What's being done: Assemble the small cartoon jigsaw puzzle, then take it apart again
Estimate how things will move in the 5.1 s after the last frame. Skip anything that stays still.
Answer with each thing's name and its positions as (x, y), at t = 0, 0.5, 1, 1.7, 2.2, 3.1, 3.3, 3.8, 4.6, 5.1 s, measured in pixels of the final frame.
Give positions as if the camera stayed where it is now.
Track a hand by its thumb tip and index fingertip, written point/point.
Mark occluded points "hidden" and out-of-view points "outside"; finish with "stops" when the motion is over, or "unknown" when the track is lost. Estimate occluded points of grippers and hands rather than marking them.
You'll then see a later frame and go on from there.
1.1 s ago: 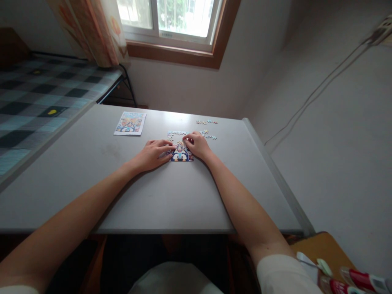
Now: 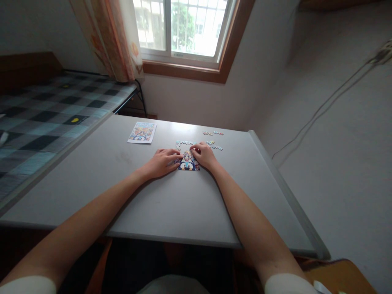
right hand: (193, 150)/(190, 150) (210, 141)/(205, 135) (225, 145)/(224, 141) (224, 145)/(222, 141) (215, 143)/(214, 139) (220, 144)/(217, 140) (219, 144)/(216, 140) (213, 145)/(213, 140) (203, 138)/(205, 135) (206, 137)/(205, 136)

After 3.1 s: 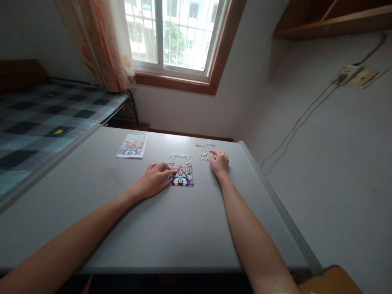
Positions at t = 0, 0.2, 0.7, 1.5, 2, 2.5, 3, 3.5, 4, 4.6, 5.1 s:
small jigsaw puzzle piece: (198, 146) (198, 146) (198, 146) (198, 146) (197, 148) (197, 150) (191, 154) (185, 160) stops
right hand: (212, 156)/(209, 152) (212, 156)/(208, 152) (206, 157)/(205, 151) (196, 150)/(198, 147) (198, 149)/(197, 147) (199, 151)/(198, 149) (191, 157)/(190, 154) (186, 162)/(186, 163) stops

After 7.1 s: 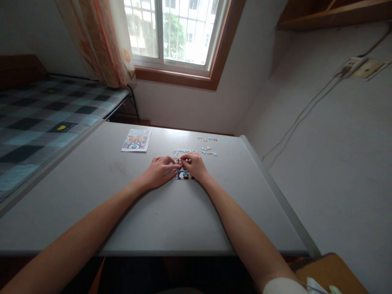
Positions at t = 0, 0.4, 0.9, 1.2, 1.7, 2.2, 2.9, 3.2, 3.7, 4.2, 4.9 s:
right hand: (182, 160)/(180, 161) (183, 160)/(180, 160) (187, 161)/(179, 162) (191, 158)/(184, 158) (194, 158)/(189, 157) stops

